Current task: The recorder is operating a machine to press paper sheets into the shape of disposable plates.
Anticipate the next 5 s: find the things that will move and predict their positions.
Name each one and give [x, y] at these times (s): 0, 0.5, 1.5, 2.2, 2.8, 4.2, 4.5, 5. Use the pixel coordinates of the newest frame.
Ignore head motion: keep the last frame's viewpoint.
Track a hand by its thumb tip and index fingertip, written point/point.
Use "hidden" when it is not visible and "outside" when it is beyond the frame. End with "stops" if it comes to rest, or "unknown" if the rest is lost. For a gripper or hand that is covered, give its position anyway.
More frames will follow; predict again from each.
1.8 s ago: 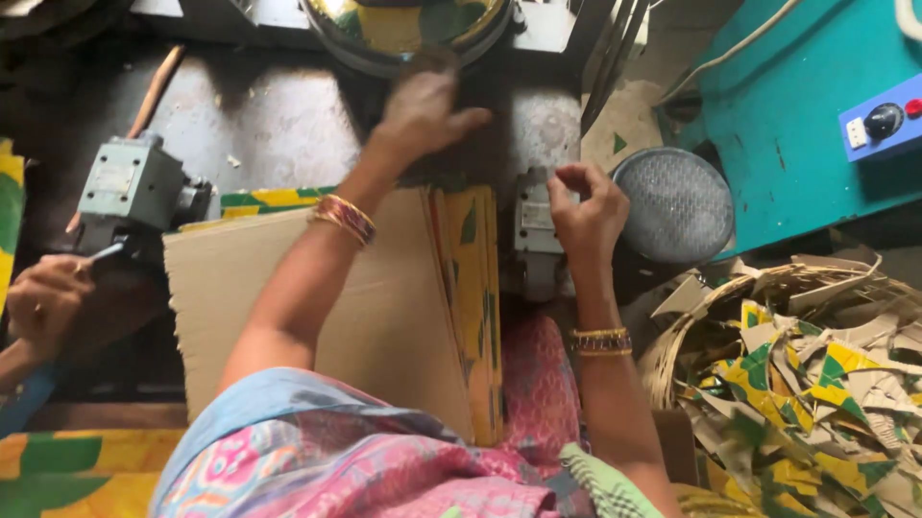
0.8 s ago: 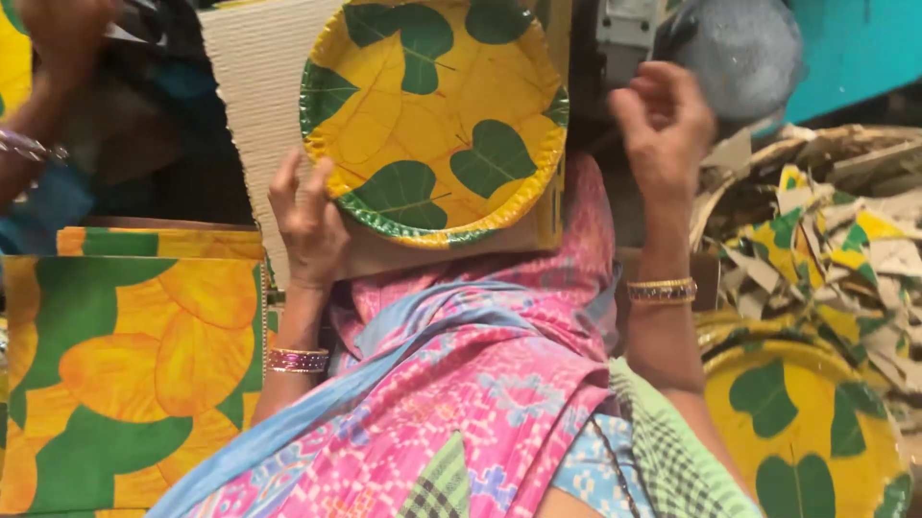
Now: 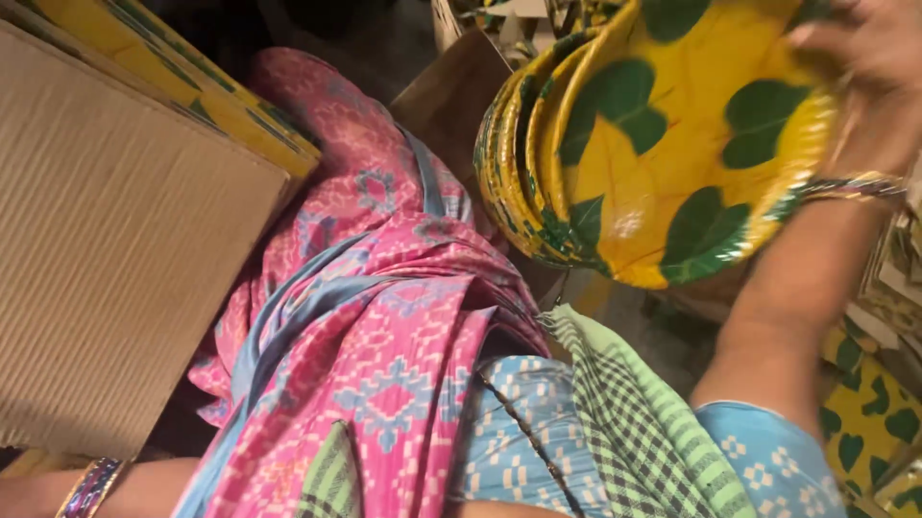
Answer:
yellow leaf-print paper plate: [694, 132] [579, 225] hidden hidden hidden hidden hidden hidden
leaf-print paper sheet with brown backing: [115, 245] [186, 167] [124, 157] [104, 156] [123, 167] [0, 248] outside outside

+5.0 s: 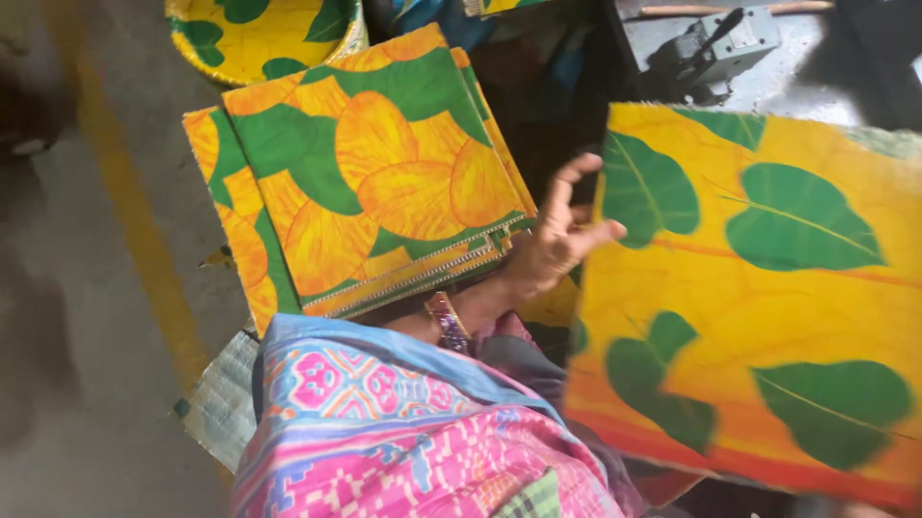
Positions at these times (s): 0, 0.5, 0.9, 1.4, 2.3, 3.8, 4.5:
leaf-print paper sheet with brown backing: [748, 250] [774, 249] [793, 325] [817, 306] outside outside outside
left hand: [613, 231]/[594, 164] [597, 230]/[588, 206] [597, 220]/[619, 225] [621, 230]/[637, 213] outside outside [921, 94]/[899, 76]

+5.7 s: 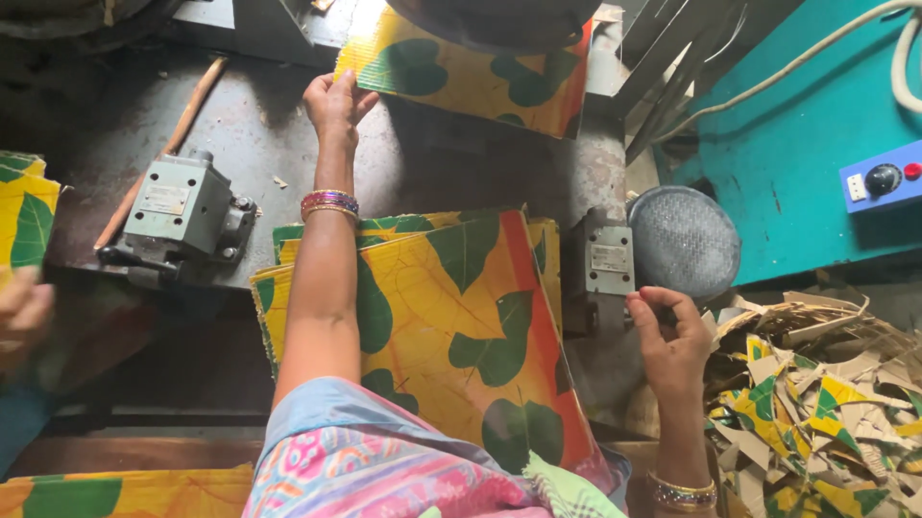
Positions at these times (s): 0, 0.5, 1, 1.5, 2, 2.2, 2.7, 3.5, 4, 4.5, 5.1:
leaf-print paper sheet with brown backing: [468, 60] [469, 55] [469, 64] [469, 69] [466, 78] [465, 85] stops
black-handled valve lever: [651, 314] [638, 332] [640, 335] [640, 336] [639, 337] [639, 337] [650, 301] [629, 354] [638, 313] [646, 231] [653, 223]
left hand: [346, 66]/[347, 72] [348, 57]/[349, 62] [347, 54]/[347, 61] [350, 46]/[347, 52] [355, 52]/[353, 58] [356, 57]/[355, 62] [303, 78]/[280, 75] [449, 372]/[437, 355] [522, 417]/[512, 403] [556, 377]/[549, 363] [559, 185]/[560, 178]
right hand: [636, 300]/[640, 291] [622, 339]/[639, 345] [628, 337]/[642, 345] [627, 337]/[641, 345] [629, 337]/[643, 343] [631, 333]/[646, 340] [636, 292]/[653, 288] [614, 358]/[624, 351] [631, 306]/[634, 302] [649, 199]/[651, 206] [647, 205]/[650, 212]

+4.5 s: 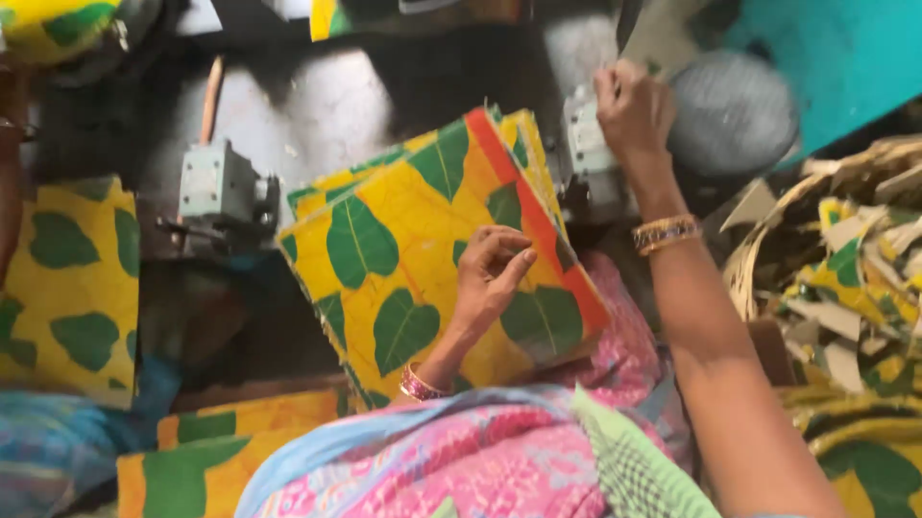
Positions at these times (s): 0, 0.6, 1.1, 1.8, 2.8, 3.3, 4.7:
black-handled valve lever: [617, 104] [621, 92] [624, 163] [626, 184] [612, 164] [617, 166] [621, 91]
left hand: [530, 247]/[525, 238] [511, 76]/[517, 72] [521, 247]/[524, 237] [552, 344]/[551, 330] [557, 353]/[557, 341] [562, 353]/[561, 340] [488, 150]/[492, 144]
right hand: [599, 64]/[606, 72] [600, 71]/[608, 80] [610, 141]/[601, 147] [623, 160]/[611, 163] [608, 138]/[600, 143] [608, 142]/[600, 145] [602, 67]/[604, 82]

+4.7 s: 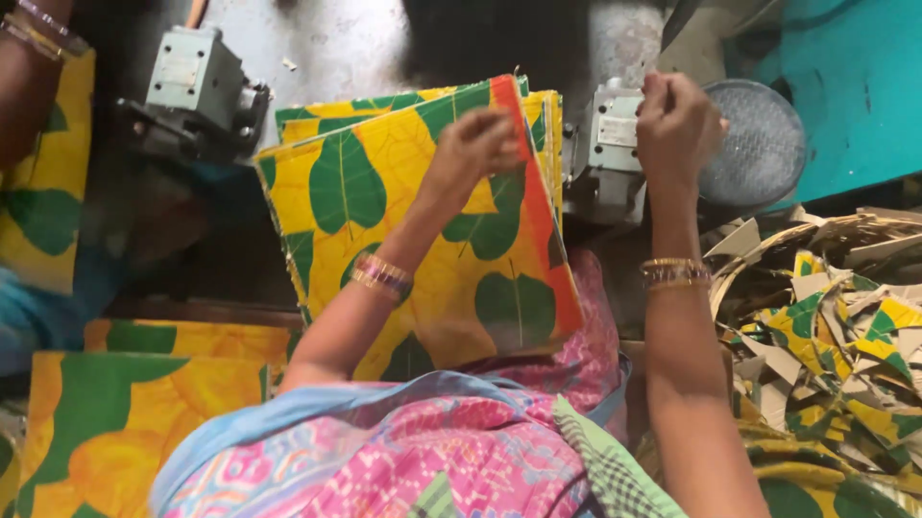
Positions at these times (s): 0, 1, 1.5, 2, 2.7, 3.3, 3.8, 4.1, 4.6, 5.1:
leaf-print paper plate with orange edge: hidden hidden hidden outside outside [453, 223] [619, 386] outside stops
leaf-print paper sheet with red stripe: [421, 237] [421, 237] [421, 237] [421, 237] [421, 237] [421, 237] [421, 237] [421, 237] [412, 273] [445, 268]
black-handled valve lever: [663, 109] [656, 111] [652, 110] [648, 109] [668, 95] [670, 161] stops
left hand: [508, 133]/[512, 127] [528, 55]/[533, 72] [835, 79]/[813, 63] [618, 87]/[584, 62] [468, 96]/[479, 80] [363, 247]/[349, 237] [373, 234]/[332, 204] [327, 280]/[284, 257] [313, 283]/[291, 278] [324, 288]/[300, 273]
right hand: [651, 78]/[647, 94] [654, 84]/[646, 95] [660, 75]/[655, 82] [652, 79]/[644, 87] [660, 63]/[653, 80] [593, 240]/[617, 217] unknown

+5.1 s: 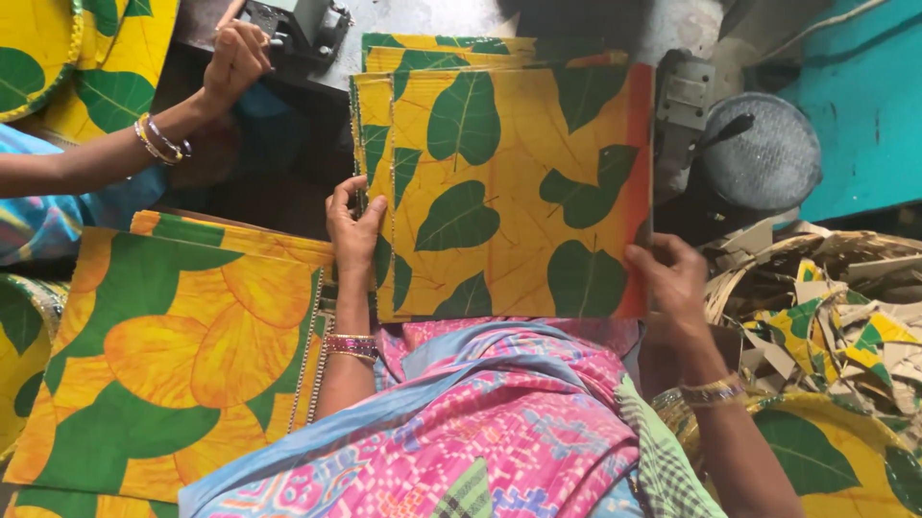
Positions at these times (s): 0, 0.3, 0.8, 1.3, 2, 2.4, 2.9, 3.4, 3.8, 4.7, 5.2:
leaf-print paper sheet with red stripe: [516, 194] [571, 156] [505, 100] outside outside outside outside outside outside outside outside
black-handled valve lever: [728, 132] [728, 132] [728, 132] hidden hidden hidden hidden [716, 150] [695, 187] stops
left hand: [383, 199]/[363, 180] [378, 176]/[363, 161] [390, 179]/[376, 156] [475, 6]/outside outside outside outside [562, 132]/[556, 114] [538, 99]/[535, 80] outside outside
right hand: [634, 252]/[640, 243] [735, 213]/[731, 196] [767, 100]/[784, 71] [633, 31]/outside outside outside outside [733, 133]/[715, 136] [724, 158]/[686, 186] [723, 196]/[688, 219] [718, 185]/[683, 202]

